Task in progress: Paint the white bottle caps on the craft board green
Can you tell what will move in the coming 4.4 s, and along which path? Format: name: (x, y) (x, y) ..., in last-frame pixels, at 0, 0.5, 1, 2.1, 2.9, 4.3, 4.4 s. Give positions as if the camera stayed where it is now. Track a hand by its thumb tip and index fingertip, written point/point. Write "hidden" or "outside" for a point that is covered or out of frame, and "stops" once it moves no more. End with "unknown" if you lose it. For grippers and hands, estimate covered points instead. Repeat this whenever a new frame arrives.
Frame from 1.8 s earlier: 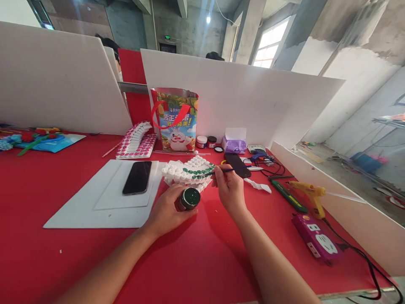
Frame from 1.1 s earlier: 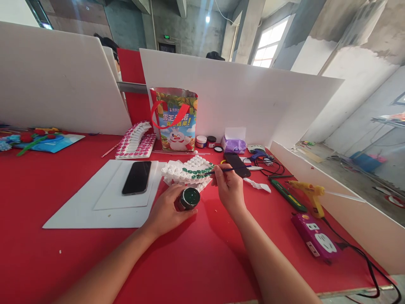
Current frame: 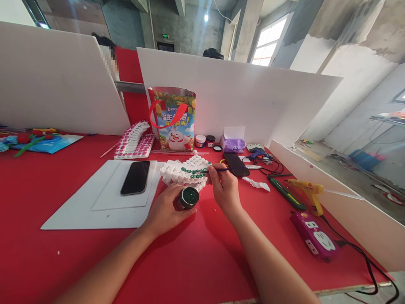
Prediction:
small jar of green paint: (187, 198) (187, 199) (188, 198) (179, 191) (171, 185) stops
thin blue paintbrush: (215, 171) (214, 171) (228, 167) (201, 173) (224, 166) (221, 172) (219, 172)
craft board with white and green bottle caps: (186, 171) (186, 171) (186, 171) (182, 173) (202, 193) stops
left hand: (194, 207)/(191, 191) (193, 207)/(191, 191) (194, 207)/(191, 188) (189, 196)/(183, 186) (182, 192)/(177, 184) stops
right hand: (210, 167)/(209, 173) (210, 168)/(208, 173) (224, 163)/(218, 160) (198, 172)/(193, 169) (225, 160)/(215, 167) (216, 165)/(208, 178) (216, 166)/(206, 178)

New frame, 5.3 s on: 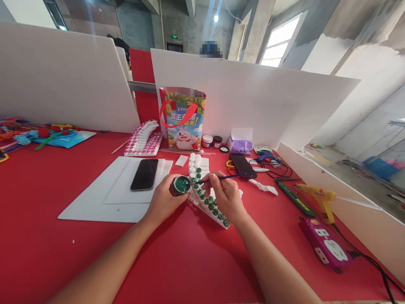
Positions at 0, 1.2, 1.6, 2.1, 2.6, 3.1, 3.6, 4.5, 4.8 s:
right hand: (212, 173)/(203, 182) (221, 167)/(214, 178) (222, 167)/(215, 179) (221, 167)/(215, 180) (219, 169)/(214, 182) (218, 169)/(210, 180) (217, 169)/(211, 181) (219, 168)/(212, 178) (221, 171)/(214, 180)

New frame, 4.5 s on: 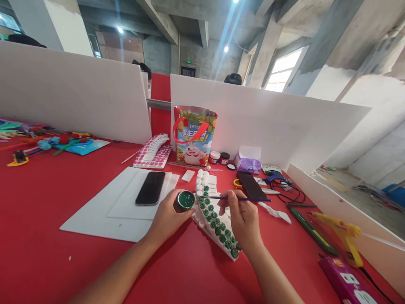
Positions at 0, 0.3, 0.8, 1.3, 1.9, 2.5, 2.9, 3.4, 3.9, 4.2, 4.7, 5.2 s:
thin blue paintbrush: (234, 198) (235, 201) (234, 202) (232, 201) (232, 200) (233, 200) (233, 201) (235, 204) (232, 206) (229, 206) (230, 206) (235, 200)
right hand: (229, 190)/(220, 200) (230, 193)/(222, 202) (228, 193)/(221, 201) (227, 195)/(221, 203) (225, 195)/(221, 204) (224, 196)/(222, 203) (224, 196)/(222, 203) (222, 197)/(219, 204) (217, 200)/(214, 207) (215, 201)/(214, 210) (216, 200)/(214, 208) (225, 195)/(222, 202)

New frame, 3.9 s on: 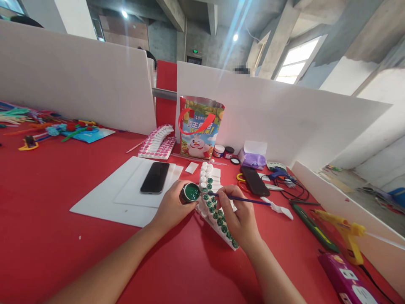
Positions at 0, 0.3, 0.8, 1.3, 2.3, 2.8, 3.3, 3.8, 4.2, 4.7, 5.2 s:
right hand: (222, 192)/(218, 199) (220, 193)/(218, 201) (221, 192)/(218, 200) (230, 188)/(226, 194) (229, 188)/(227, 195) (228, 189)/(225, 196) stops

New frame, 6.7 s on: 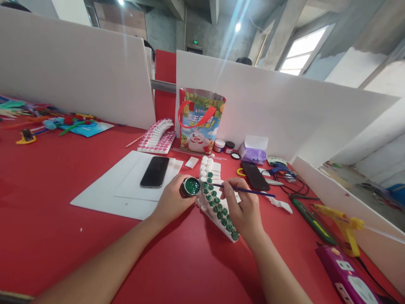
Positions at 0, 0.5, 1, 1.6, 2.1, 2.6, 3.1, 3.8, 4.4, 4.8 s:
small jar of green paint: (190, 187) (190, 188) (191, 188) (191, 187) (191, 189) (183, 183) (182, 183) (187, 188) stops
thin blue paintbrush: (238, 189) (237, 190) (238, 191) (238, 189) (250, 189) (243, 215) (253, 227) (253, 217) (250, 218) (250, 217)
craft board with white and green bottle caps: (216, 200) (216, 200) (216, 200) (216, 200) (216, 200) (216, 200) (220, 201) (221, 191) (217, 191) (218, 189)
left hand: (195, 193)/(194, 183) (195, 194)/(194, 184) (196, 193)/(194, 183) (196, 193)/(194, 184) (197, 194)/(194, 184) (194, 188)/(185, 177) (194, 188)/(185, 178) (198, 193)/(190, 183) stops
right hand: (228, 183)/(225, 191) (226, 184)/(224, 191) (225, 184)/(223, 193) (227, 184)/(224, 191) (238, 181)/(233, 187) (228, 195)/(231, 186) (231, 230)/(244, 210) (239, 216)/(245, 199) (238, 217)/(240, 203) (238, 214)/(240, 202)

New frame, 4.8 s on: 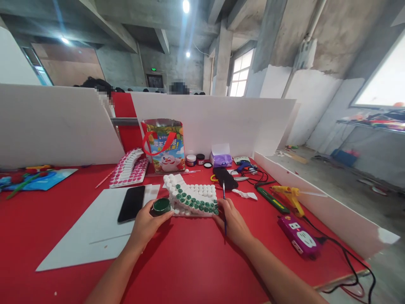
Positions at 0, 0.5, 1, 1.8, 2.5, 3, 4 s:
small jar of green paint: (161, 208) (160, 213) (167, 218) (180, 228) (177, 223) stops
thin blue paintbrush: (225, 213) (224, 211) (231, 204) (230, 205) (230, 205) (229, 216) (218, 228)
left hand: (174, 209)/(166, 203) (173, 214)/(166, 209) (175, 220)/(168, 207) (186, 232)/(182, 215) (186, 229)/(177, 213) (185, 225)/(172, 209) (180, 220)/(174, 210)
right hand: (215, 214)/(214, 203) (216, 209)/(214, 201) (222, 203)/(222, 196) (222, 204)/(222, 198) (222, 204)/(221, 197) (224, 210)/(219, 205) (218, 219)/(209, 213)

